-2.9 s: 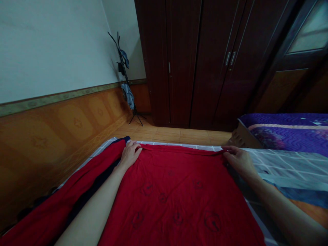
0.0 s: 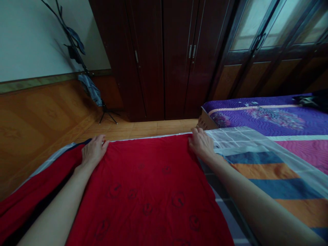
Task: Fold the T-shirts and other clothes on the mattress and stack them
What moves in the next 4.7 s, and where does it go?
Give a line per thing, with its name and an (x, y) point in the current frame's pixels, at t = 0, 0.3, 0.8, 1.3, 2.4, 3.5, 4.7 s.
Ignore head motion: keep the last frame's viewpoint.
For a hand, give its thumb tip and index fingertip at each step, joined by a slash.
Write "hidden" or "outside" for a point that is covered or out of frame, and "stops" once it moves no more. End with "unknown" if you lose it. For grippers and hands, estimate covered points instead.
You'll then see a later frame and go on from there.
left hand: (109, 140)/(106, 136) (144, 156)/(148, 145) (139, 156)/(140, 143) (129, 179)/(131, 161) outside (98, 229)/(98, 203) (95, 232)/(96, 204)
right hand: (191, 138)/(190, 133) (160, 167)/(160, 150) (160, 166)/(161, 150) (171, 151)/(173, 141) (170, 150)/(174, 144) (172, 150)/(174, 143) (221, 236)/(207, 207)

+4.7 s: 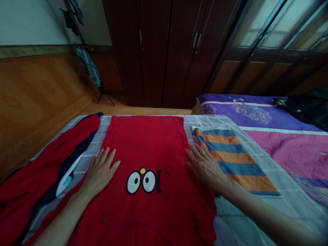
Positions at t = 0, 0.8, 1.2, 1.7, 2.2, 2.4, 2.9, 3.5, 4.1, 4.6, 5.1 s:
left hand: (117, 162)/(114, 151) outside/(192, 239) outside outside outside (193, 223)/(188, 227) (190, 179)/(190, 181) (182, 183)/(193, 180) (196, 202)/(199, 198) (203, 224)/(203, 191) (39, 205)/(49, 200)
right hand: (189, 163)/(184, 153) (210, 198)/(209, 195) (213, 201)/(210, 191) (224, 216)/(214, 209) outside/(181, 242) outside/(204, 244) outside outside outside unknown

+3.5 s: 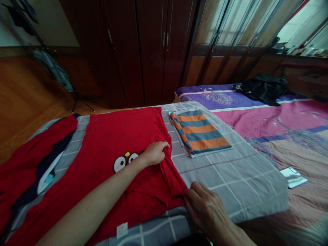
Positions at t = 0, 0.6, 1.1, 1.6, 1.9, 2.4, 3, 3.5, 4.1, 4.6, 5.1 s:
red T-shirt with cartoon eyes: (126, 145) (126, 145) (127, 145) (131, 143) (130, 142) (130, 143) (128, 143) (117, 145) (126, 144) stops
left hand: (161, 154)/(171, 150) (172, 162)/(175, 160) (177, 175)/(178, 155) (19, 198)/(30, 195) (37, 201)/(33, 211) (30, 191)/(29, 190) (30, 210)/(35, 204) (62, 219)/(73, 192) outside/(59, 213) outside (39, 240)/(51, 233)
right hand: (188, 195)/(186, 202) (178, 191)/(178, 196) unknown

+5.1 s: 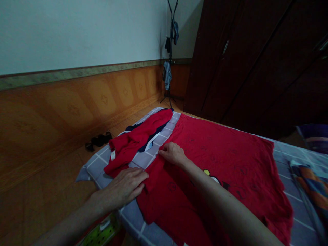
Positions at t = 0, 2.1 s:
red T-shirt with cartoon eyes: (212, 163) (220, 179)
left hand: (141, 185)/(145, 186) (170, 224)/(182, 210)
right hand: (161, 151)/(163, 153) outside

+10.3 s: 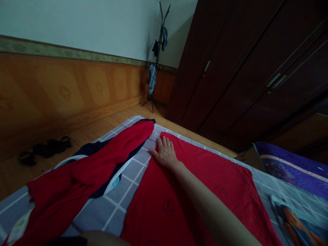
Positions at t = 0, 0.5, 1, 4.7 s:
red T-shirt with cartoon eyes: (195, 215) (195, 215) (195, 215) outside
right hand: (149, 149)/(158, 139) (153, 170)/(162, 150) outside/(225, 235) outside

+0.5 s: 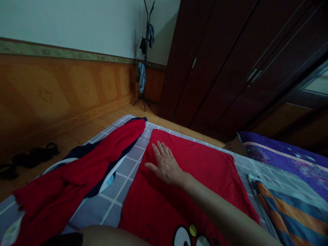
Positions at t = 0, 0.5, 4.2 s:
red T-shirt with cartoon eyes: (192, 208) (192, 208) (202, 232)
right hand: (146, 164)/(154, 145) (217, 239)/(212, 212) outside

